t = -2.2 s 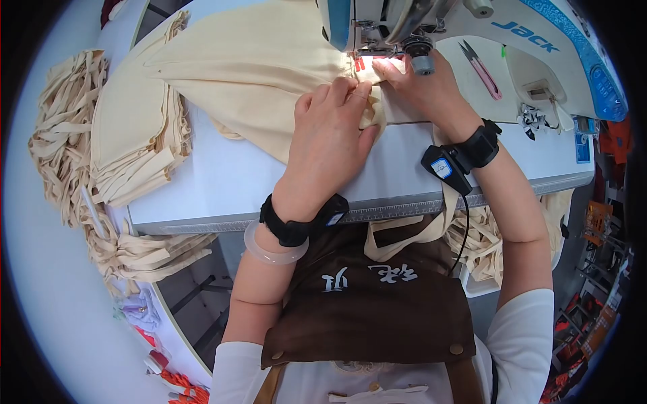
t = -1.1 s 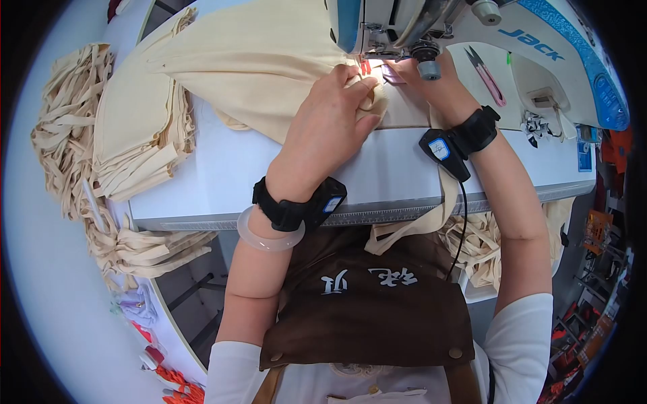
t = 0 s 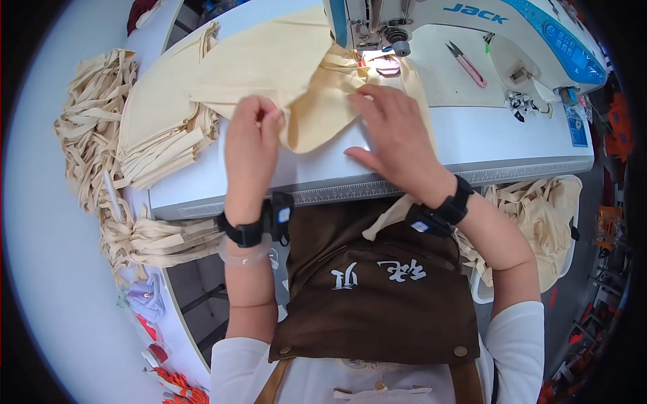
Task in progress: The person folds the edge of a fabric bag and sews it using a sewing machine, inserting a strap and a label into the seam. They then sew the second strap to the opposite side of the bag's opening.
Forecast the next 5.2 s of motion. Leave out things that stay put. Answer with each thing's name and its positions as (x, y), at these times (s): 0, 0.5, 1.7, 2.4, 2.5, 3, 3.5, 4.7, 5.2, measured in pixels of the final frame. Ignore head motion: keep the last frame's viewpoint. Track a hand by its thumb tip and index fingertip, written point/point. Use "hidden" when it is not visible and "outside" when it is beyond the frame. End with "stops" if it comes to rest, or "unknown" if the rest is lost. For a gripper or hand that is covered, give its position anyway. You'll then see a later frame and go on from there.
cream fabric bag: (288, 76) (282, 73) (272, 103) (266, 103) (267, 104) (267, 102) (275, 98) (298, 138) (296, 133)
pink thread snips: (467, 65) (467, 65) (467, 65) (473, 59) (447, 80) (360, 104) (463, 69) stops
left hand: (276, 113)/(270, 113) (314, 106)/(315, 96) (334, 98)/(341, 97) (337, 98)/(342, 103) (336, 99)/(341, 103) (336, 102)/(340, 107) (290, 115)/(298, 110) (373, 154)/(378, 125) (341, 169)/(368, 144)
right hand: (356, 147)/(355, 105) (328, 154)/(327, 151) (389, 129)/(387, 124) (472, 67)/(474, 67) (451, 82)/(444, 86) (356, 93)/(363, 120) (464, 74)/(471, 75) (364, 212)/(368, 210) (357, 208)/(346, 201)

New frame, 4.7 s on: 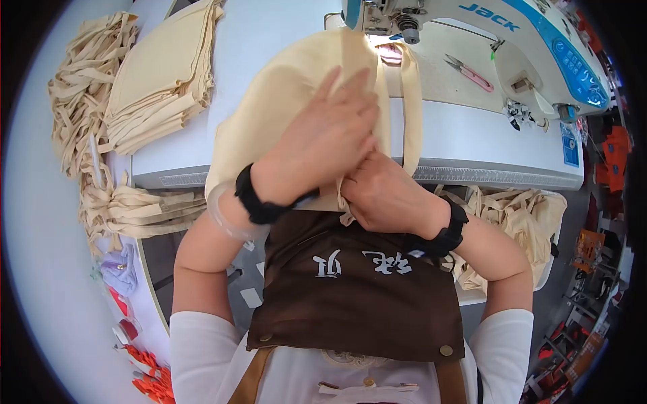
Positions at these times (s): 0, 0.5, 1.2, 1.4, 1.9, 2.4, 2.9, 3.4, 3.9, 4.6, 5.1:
cream fabric bag: (293, 111) (292, 106) (290, 110) (290, 109) (291, 116) (291, 112) (294, 107) (293, 107) (293, 111) (295, 96) (291, 79)
left hand: (367, 136)/(376, 109) (333, 149)/(363, 127) (333, 146)/(360, 130) (333, 141)/(357, 122) (330, 114)/(351, 95) (337, 114)/(359, 88) (333, 109)/(352, 82) (341, 118)/(371, 88) (346, 118)/(374, 90) (344, 107)/(375, 81) (336, 87)/(372, 70)
right hand: (352, 194)/(356, 193) (345, 189)/(334, 180) (381, 155)/(367, 115) (381, 155)/(366, 122) (394, 159)/(374, 130) (390, 157)/(372, 129) (390, 159)/(372, 130) (389, 159)/(372, 130) (391, 160)/(375, 133) (394, 149)/(377, 124) (393, 115)/(376, 95)

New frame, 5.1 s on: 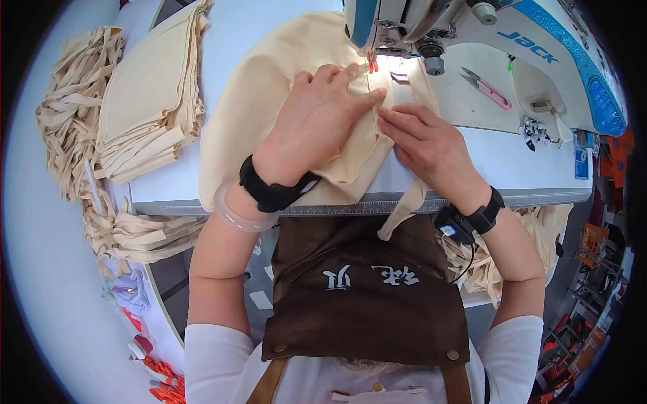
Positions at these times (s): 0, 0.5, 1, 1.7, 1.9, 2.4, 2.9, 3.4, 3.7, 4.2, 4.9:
cream fabric bag: (288, 106) (295, 88) (292, 113) (297, 113) (296, 111) (297, 104) (297, 77) (288, 80) (286, 102) (293, 112) (299, 114)
left hand: (340, 111)/(381, 92) (358, 115)/(359, 95) (374, 175)/(378, 171) (381, 182)/(382, 172) (388, 183)/(392, 145) (372, 181)/(386, 141) (369, 138)/(381, 111) (338, 123)/(343, 119) (371, 181)/(374, 178) (371, 179)/(377, 169) (384, 182)/(391, 151)
right hand: (404, 145)/(386, 124) (400, 118)/(383, 98) (409, 162)/(400, 124) (398, 170)/(386, 141) (402, 167)/(390, 145) (405, 164)/(393, 142) (401, 127)/(391, 110) (407, 124)/(393, 94) (406, 161)/(387, 136) (408, 171)/(403, 155) (409, 177)/(400, 144)

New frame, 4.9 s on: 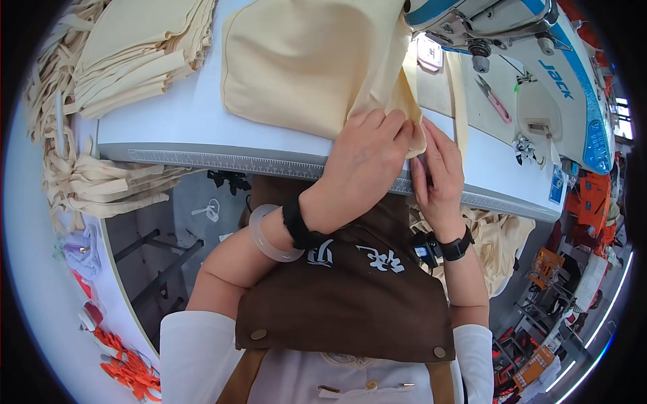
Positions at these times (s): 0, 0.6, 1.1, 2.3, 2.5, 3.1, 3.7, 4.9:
cream fabric bag: (321, 69) (324, 64) (330, 60) (342, 56) (339, 55) (339, 43) (339, 22) (336, 12)
left hand: (392, 157)/(409, 129) (384, 158)/(393, 137) (371, 159)/(389, 143) (376, 146)/(403, 120) (374, 146)/(399, 118) (374, 124)/(401, 101) (380, 96)/(395, 79) (375, 88)/(398, 68)
right hand: (417, 158)/(420, 124) (408, 157)/(403, 119) (409, 156)/(402, 125) (423, 160)/(413, 129) (420, 160)/(409, 128) (420, 142)/(410, 114) (423, 117)/(413, 86) (421, 100)/(413, 73)

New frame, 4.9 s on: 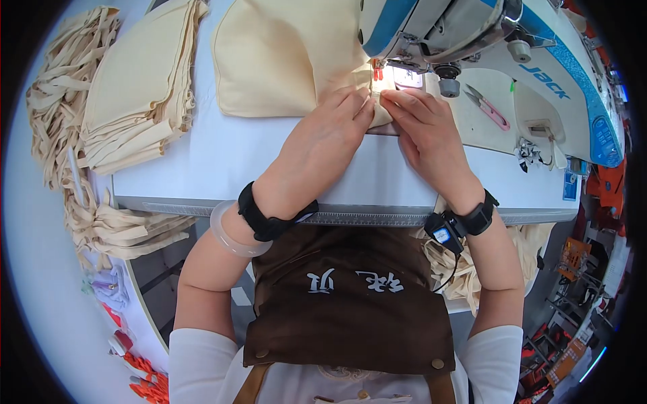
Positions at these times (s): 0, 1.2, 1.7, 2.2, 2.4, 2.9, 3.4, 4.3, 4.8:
cream fabric bag: (295, 59) (298, 51) (298, 43) (288, 48) (289, 54) (302, 54) stops
long cream fabric strap: (441, 207) (441, 207) (441, 207) (441, 207) (471, 143) (467, 186) (462, 205) (461, 209) (452, 215)
left hand: (349, 129)/(371, 102) (354, 117)/(374, 101) (354, 114)/(365, 100) (350, 113)/(366, 96) (361, 124)/(389, 95) (470, 107)/(467, 109) (435, 97)/(446, 117) (472, 165)/(472, 156) (465, 137)/(461, 146)
right hand: (404, 129)/(388, 103) (407, 124)/(393, 101) (407, 119)/(392, 97) (444, 138)/(450, 112) (471, 149)/(478, 136) (459, 236)/(472, 226) (471, 244)/(481, 245) (468, 236)/(479, 234) (454, 252)/(466, 253)

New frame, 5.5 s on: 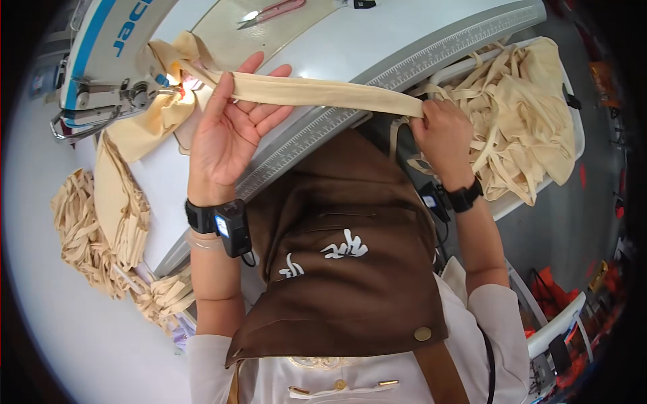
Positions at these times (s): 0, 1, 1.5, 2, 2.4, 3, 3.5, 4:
long cream fabric strap: (359, 97) (366, 119) (377, 113) (395, 211) (437, 180) (371, 185) (263, 221) (272, 197)
left hand: (216, 77)/(260, 57) (199, 115)/(226, 92) (238, 115)/(264, 91) (357, 191)/(366, 139) (352, 173)/(364, 168) (244, 253)/(244, 250) (240, 249)/(239, 238) (218, 246)/(214, 230)
right hand: (418, 114)/(426, 116) (433, 127)/(434, 122) (445, 117)/(451, 104) (400, 192)/(405, 184) (438, 189)/(442, 184) (432, 144)/(431, 133) (252, 252)/(248, 234) (286, 189)/(312, 192)

